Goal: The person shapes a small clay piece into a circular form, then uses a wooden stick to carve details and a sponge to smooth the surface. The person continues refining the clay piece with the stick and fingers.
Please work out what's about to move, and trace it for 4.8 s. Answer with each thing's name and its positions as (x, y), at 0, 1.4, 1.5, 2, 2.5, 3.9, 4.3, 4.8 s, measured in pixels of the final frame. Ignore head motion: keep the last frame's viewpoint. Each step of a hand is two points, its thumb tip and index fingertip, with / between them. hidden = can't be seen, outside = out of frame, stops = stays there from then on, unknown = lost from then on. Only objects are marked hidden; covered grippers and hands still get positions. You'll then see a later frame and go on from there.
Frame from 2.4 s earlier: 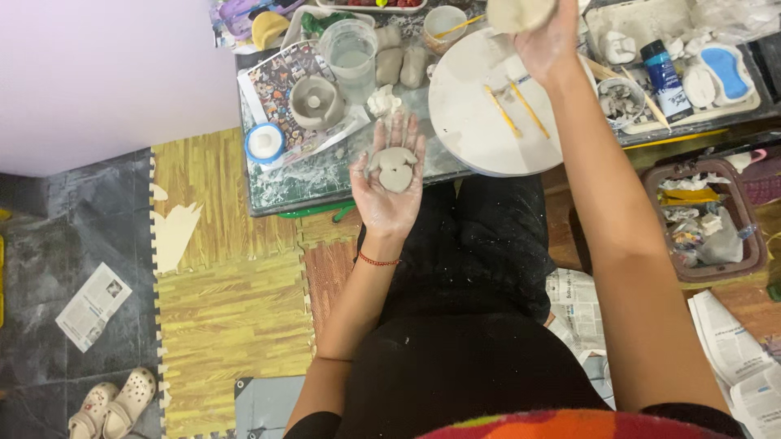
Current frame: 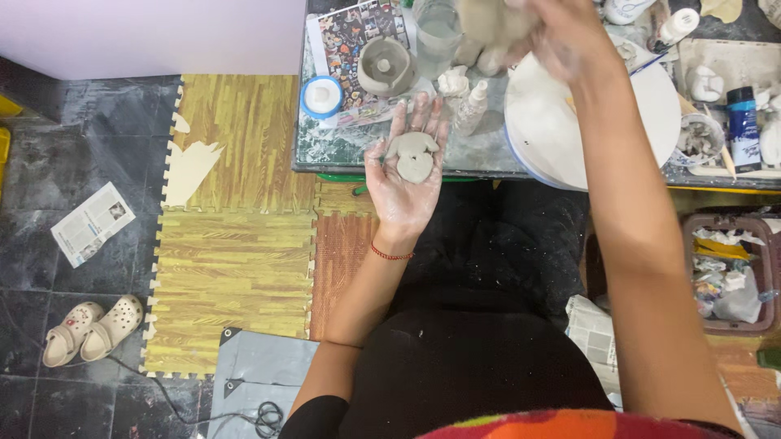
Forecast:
small round grey clay piece: (412, 157) (501, 180) (502, 181) (501, 179) (503, 174) (514, 181) stops
round yellow sponge: hidden (551, 231) (563, 230) (555, 235) (537, 229) (588, 204) (573, 242) (568, 243)
left hand: (380, 138)/(407, 96) (473, 161)/(522, 144) (476, 161)/(524, 147) (474, 162)/(520, 141) (475, 156)/(526, 127) (484, 157)/(540, 124) (483, 157)/(533, 110) (479, 149)/(536, 107)

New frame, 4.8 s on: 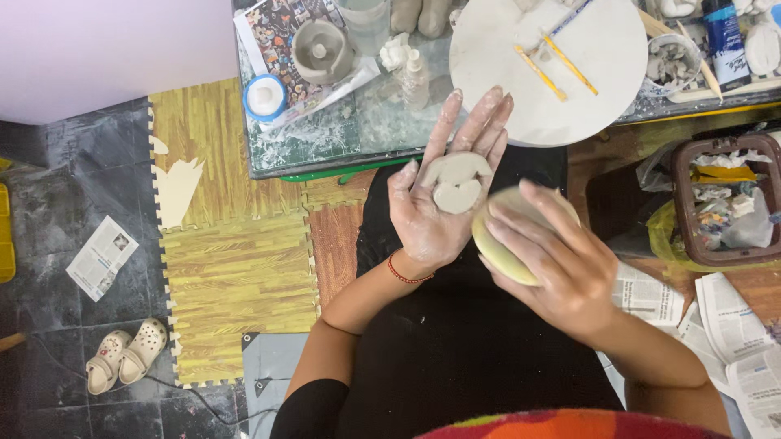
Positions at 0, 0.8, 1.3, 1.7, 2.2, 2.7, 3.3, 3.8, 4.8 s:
small round grey clay piece: (458, 183) (471, 184) (463, 182) (479, 182) (476, 181) (458, 198) (459, 199) (450, 198) (451, 199)
round yellow sponge: (525, 234) (526, 238) (541, 259) (534, 212) (531, 214) (563, 206) (537, 236) (536, 227) (542, 213)
left hand: (405, 160)/(458, 98) (418, 152)/(487, 103) (421, 153)/(468, 93) (440, 149)/(488, 93) (443, 145)/(464, 112) (462, 138)/(529, 103) (464, 139)/(535, 103) (456, 135)/(521, 93) (455, 138)/(519, 108)
right hand: (483, 244)/(497, 216) (476, 263)/(482, 218) (528, 267)/(538, 229) (546, 171)/(529, 163) (544, 169)/(511, 172) (516, 273)/(529, 202) (487, 268)/(494, 235) (484, 266)/(491, 226) (499, 251)/(506, 210)

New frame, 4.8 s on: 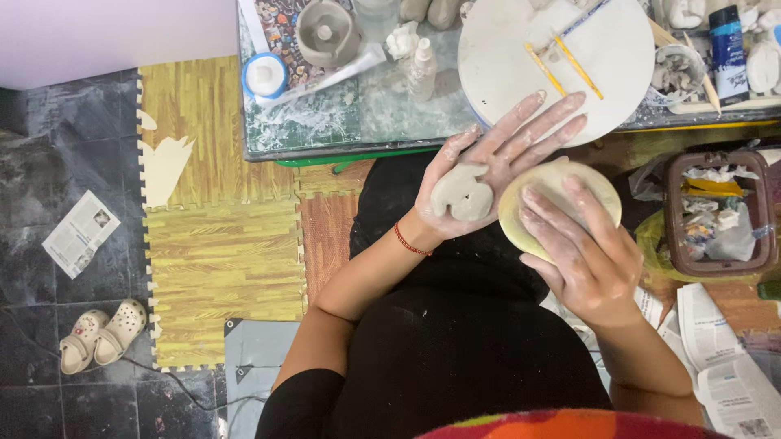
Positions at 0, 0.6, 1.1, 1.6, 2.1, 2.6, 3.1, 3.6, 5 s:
small round grey clay piece: (463, 193) (468, 201) (453, 189) (462, 157) (502, 121) (540, 98) (520, 100) (520, 94) (525, 110)
round yellow sponge: (559, 211) (564, 213) (628, 177) (623, 34) (625, 50) stops
thin yellow sculpting stick: (545, 71) (545, 71) (545, 71) (545, 71) (545, 71) (545, 71) (545, 71) (537, 91) (610, 111)
left hand: (472, 129)/(539, 103) (477, 135)/(548, 112) (463, 127)/(521, 90) (473, 98)/(503, 52) (502, 53)/(550, 54) (485, 69)/(514, 62) (506, 131)/(524, 54) (519, 129)/(522, 65) (522, 149)/(512, 76)
right hand: (508, 248)/(521, 207) (509, 261)/(522, 211) (594, 192)/(594, 160) (618, 27)/outside (489, 186)/(515, 100) (505, 139)/(554, 81) (516, 144)/(546, 95) (560, 126)/(576, 118) (615, 128)/(629, 127)

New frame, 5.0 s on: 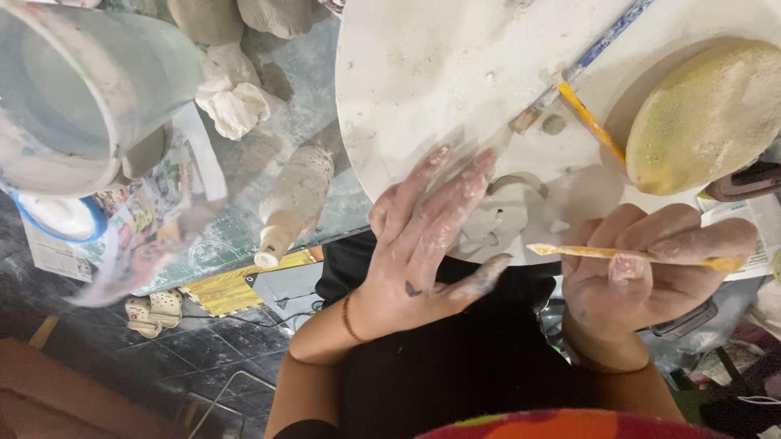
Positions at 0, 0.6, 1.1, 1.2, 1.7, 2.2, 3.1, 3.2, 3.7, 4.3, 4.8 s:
thin yellow sculpting stick: (635, 256) (600, 298) (604, 305) (601, 307) (586, 306) (573, 303) (619, 315) (617, 314) (564, 304) (616, 322) (565, 309)
left hand: (499, 257)/(470, 186) (513, 262)/(521, 206) (510, 258)/(495, 197) (511, 260)/(498, 200) (508, 264)/(492, 199) (515, 262)/(493, 199) (514, 259)/(494, 202) (516, 259)/(495, 200) stops
right hand: (641, 253)/(667, 242) (568, 279)/(602, 269) (577, 281)/(585, 258) (563, 275)/(576, 257) (555, 270)/(570, 277) (538, 261)/(557, 266) (551, 293)/(563, 281) (565, 291)/(579, 278) (534, 266)/(554, 279) (548, 301)/(565, 286) (531, 264)/(545, 275)

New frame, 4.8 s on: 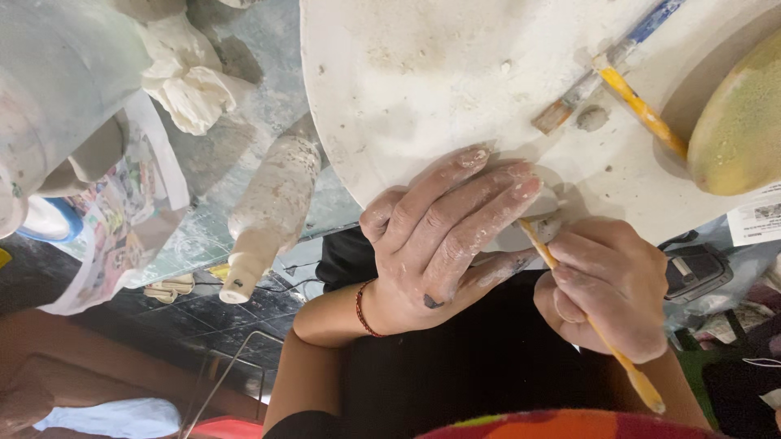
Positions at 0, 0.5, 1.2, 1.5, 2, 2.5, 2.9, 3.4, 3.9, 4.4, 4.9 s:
small round grey clay piece: (526, 218) (528, 220) (532, 231) (544, 228) (550, 223) (553, 218) stops
thin yellow sculpting stick: (591, 316) (613, 314) (652, 341) (656, 316) (625, 335) (598, 328) (589, 330) (597, 335) (599, 331) (610, 328) (656, 332)
left hand: (537, 259)/(519, 191) (543, 260)/(521, 193) (572, 259)/(522, 191) (530, 264)/(513, 208) (548, 262)/(524, 209) (553, 261)/(525, 211) (554, 258)/(529, 211) (557, 258)/(526, 210) (555, 260)/(531, 214) stops
right hand: (551, 257)/(567, 271) (570, 260)/(578, 255) (611, 295)/(647, 293) (621, 280)/(648, 269) (605, 321)/(647, 312) (569, 299)/(595, 291) (560, 306)/(593, 305) (575, 319)/(599, 313) (566, 308)/(591, 300) (583, 306)/(616, 299) (601, 292)/(639, 292)

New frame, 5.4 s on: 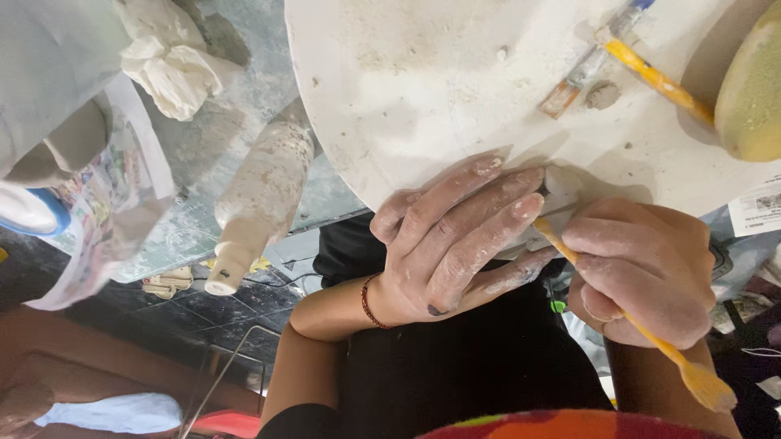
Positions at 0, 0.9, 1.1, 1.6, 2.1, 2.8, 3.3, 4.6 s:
small round grey clay piece: (552, 204) (561, 210) (563, 210) (537, 197) stops
thin yellow sculpting stick: (632, 315) (690, 282) (695, 281) (710, 261) (704, 310) (703, 267) (699, 274) outside
left hand: (559, 256)/(529, 205) (552, 256)/(536, 202) (551, 251)/(533, 201) (575, 306)/(572, 265) (544, 324)/(564, 299) (509, 266)/(507, 243) (511, 246)/(502, 238) outside
right hand: (550, 272)/(590, 259) (660, 272)/(692, 278) (662, 247)/(676, 243) (746, 262)/(679, 247) (722, 317)/(687, 285) (776, 291)/(663, 253) (681, 263)/(667, 236) outside

